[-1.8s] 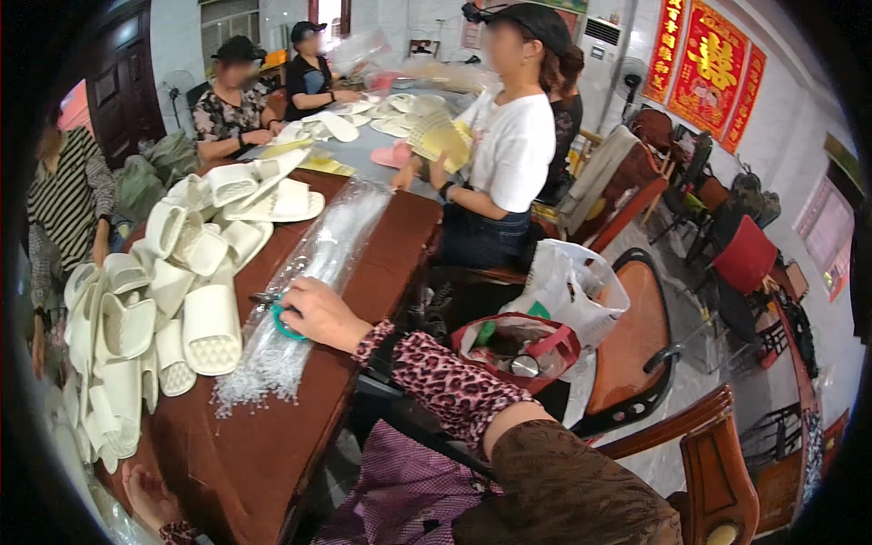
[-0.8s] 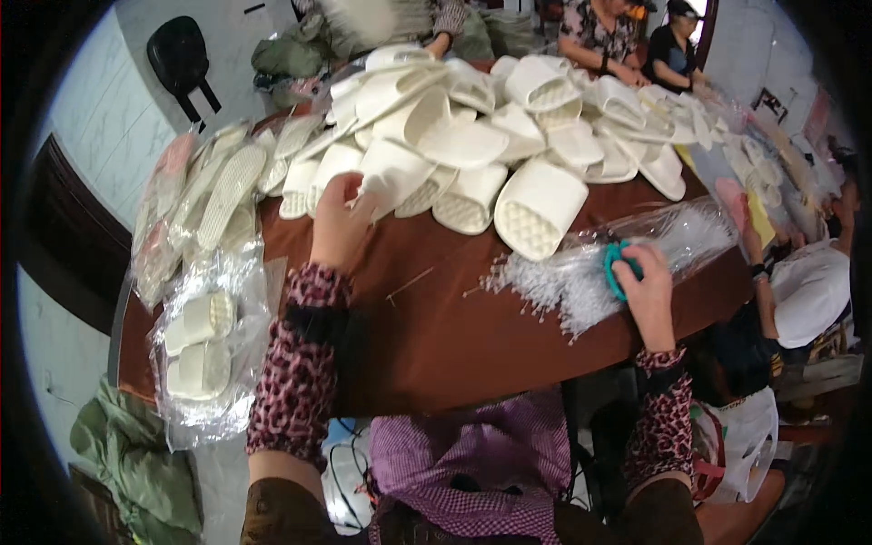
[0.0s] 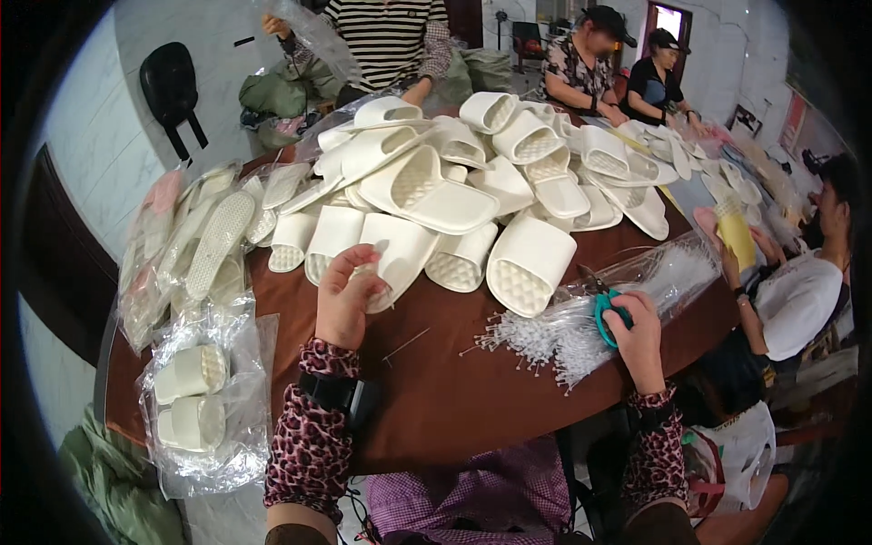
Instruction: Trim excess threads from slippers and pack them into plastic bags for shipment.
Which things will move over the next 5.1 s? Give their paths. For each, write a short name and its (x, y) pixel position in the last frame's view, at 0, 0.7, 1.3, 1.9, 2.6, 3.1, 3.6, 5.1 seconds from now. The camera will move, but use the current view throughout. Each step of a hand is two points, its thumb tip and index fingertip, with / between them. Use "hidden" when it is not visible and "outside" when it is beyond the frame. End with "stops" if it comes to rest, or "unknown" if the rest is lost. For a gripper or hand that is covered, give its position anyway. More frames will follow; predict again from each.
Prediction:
white slipper with size 41 sticker: (334, 243) (334, 243) (340, 246) (344, 251) (343, 284) (362, 371) stops
white slipper: (398, 256) (398, 256) (391, 271) (407, 269) (437, 284) (454, 349) (447, 353) (435, 346)
left hand: (372, 272)/(370, 248) (368, 276)/(373, 269) (324, 273)/(321, 263) (327, 272)/(332, 266) (309, 313)/(318, 296) (342, 437)/(338, 416) (334, 441)/(329, 419) (317, 425)/(302, 409)

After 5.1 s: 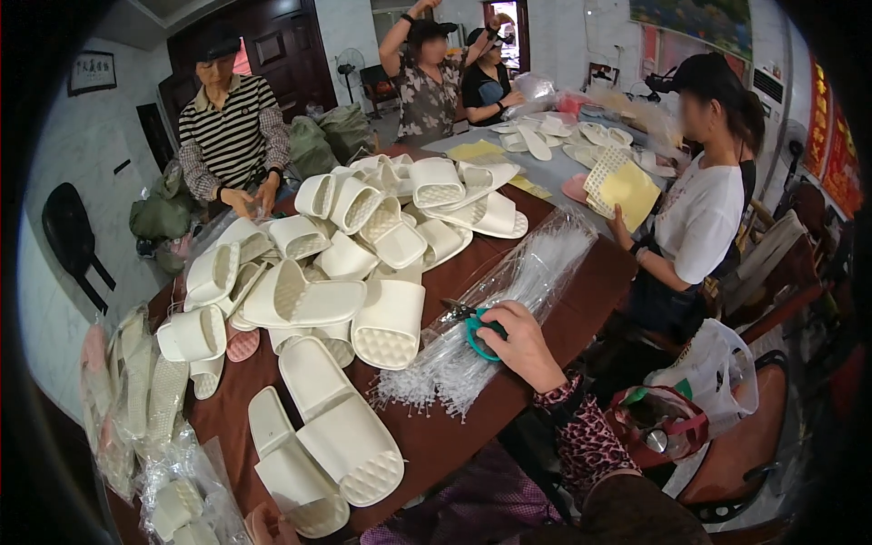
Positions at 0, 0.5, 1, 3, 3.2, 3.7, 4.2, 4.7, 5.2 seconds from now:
white slipper with size 41 sticker: (293, 463) (292, 456) (293, 458) (366, 427) stops
white slipper: (341, 420) (340, 418) (340, 421) (296, 401) (297, 418) stops
left hand: (279, 516)/(264, 506) (289, 478)/(266, 450) (310, 458)/(290, 430) (287, 432)/(306, 422) (296, 453)/(308, 436) (298, 499)/(278, 473) (317, 493)/(299, 475) stops

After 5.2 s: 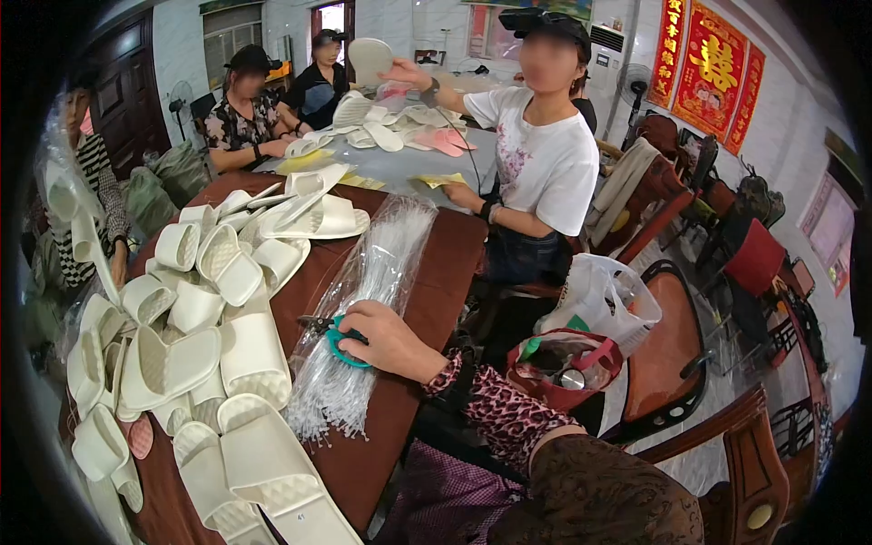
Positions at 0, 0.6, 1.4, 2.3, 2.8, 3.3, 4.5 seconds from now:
left hand: outside outside outside outside outside outside (286, 534)/(261, 521)

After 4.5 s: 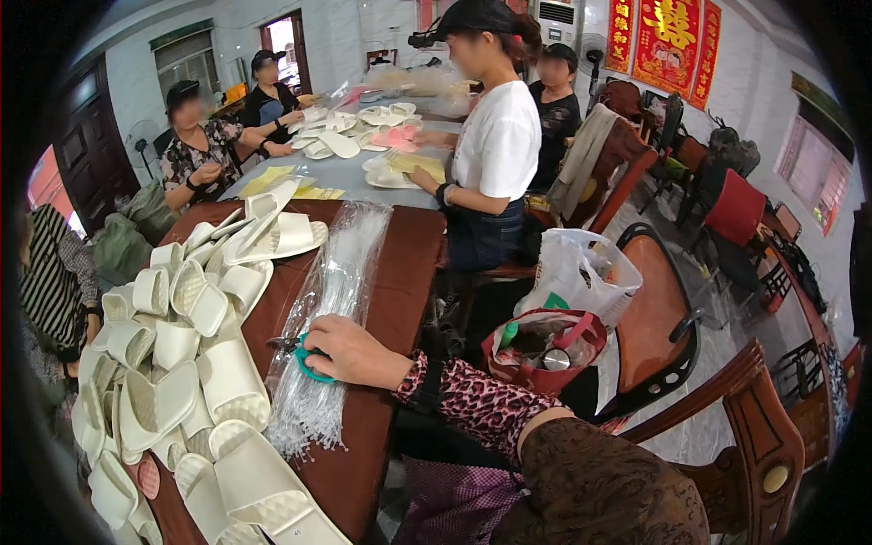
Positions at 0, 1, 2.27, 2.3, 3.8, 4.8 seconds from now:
white slipper with size 41 sticker: (270, 493) (270, 493) (241, 432) (227, 405) (198, 282) (198, 282)
white slipper: (208, 504) (208, 504) (131, 395) (123, 357) (249, 237) (249, 237)
white slipper: hidden (111, 492) (111, 492) (111, 492) (111, 479) (211, 495)
left hand: outside/(264, 544) outside outside outside (190, 531)/(182, 524) (225, 528)/(214, 508)
right hand: (314, 362)/(312, 348) (248, 442)/(227, 428) (155, 313)/(160, 317) (155, 270)/(158, 277) (109, 421)/(102, 405) (217, 419)/(199, 406)

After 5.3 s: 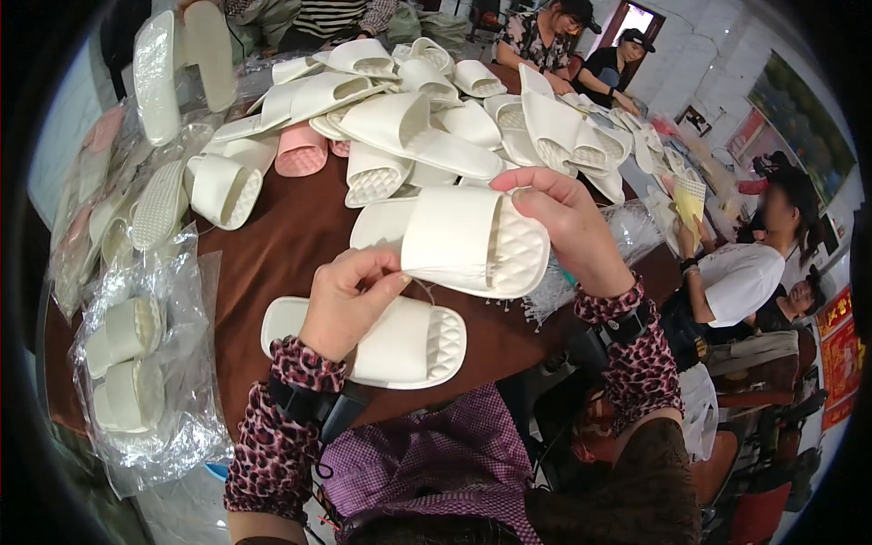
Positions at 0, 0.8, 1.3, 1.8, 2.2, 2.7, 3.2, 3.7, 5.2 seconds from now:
teal-handled scissors: (584, 255) (584, 255) (584, 255) (584, 255) (584, 255) (574, 254) (565, 254) (566, 252) (431, 323)
white slipper: (456, 240) (364, 185) (345, 208) (440, 261) (363, 234) (419, 260) stops
thin plastic tag string: (420, 283) hidden hidden hidden hidden (359, 259) (349, 245) (352, 252) (369, 262)
left hand: (397, 281)/(396, 266) (327, 250)/(341, 214) (325, 266)/(339, 224) (370, 271)/(380, 269) (382, 280)/(387, 271) (345, 255)/(356, 238) (325, 247)/(331, 232) (335, 256)/(341, 246) (353, 254)/(360, 264)
right hand: (519, 197)/(495, 186) (452, 271)/(465, 156) (444, 258)/(448, 198) (504, 250)/(473, 216) (461, 249)/(412, 202) (511, 232)/(499, 203) (571, 265)/(576, 244) (575, 256)/(579, 235) (435, 333)/(396, 335)

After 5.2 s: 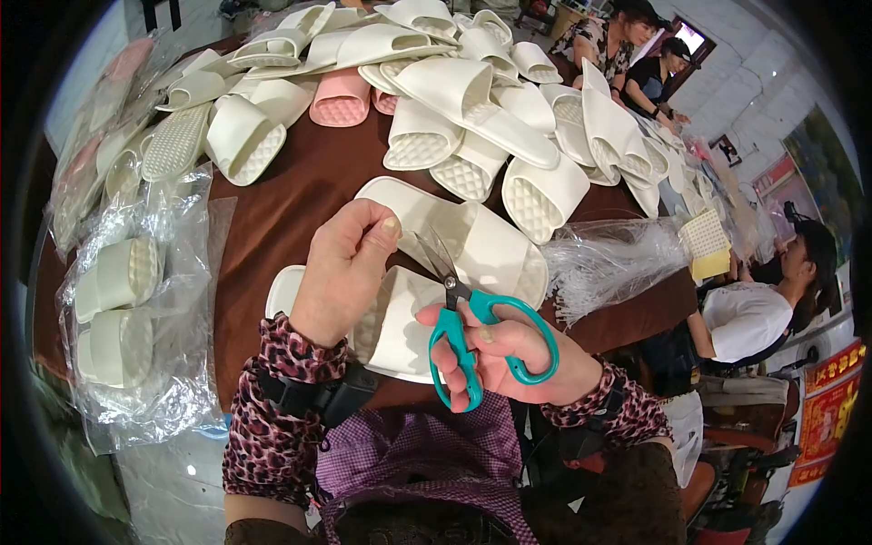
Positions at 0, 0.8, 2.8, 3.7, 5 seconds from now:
teal-handled scissors: (470, 316) (541, 316) (506, 320) (522, 318) (641, 291)
white slipper with size sticker: (375, 322) (375, 322) (375, 322) (375, 322) (404, 326)
thin plastic tag string: (406, 234) (339, 276) hidden hidden hidden
left hand: (390, 223)/(395, 235) (317, 268)/(331, 275) (197, 431)/(199, 434) (289, 432)/(291, 424) (412, 270)/(417, 262)
right hand: (475, 329)/(425, 322) (531, 351)/(512, 303) (499, 329)/(505, 258) (505, 342)/(519, 279) (620, 296)/(632, 270)

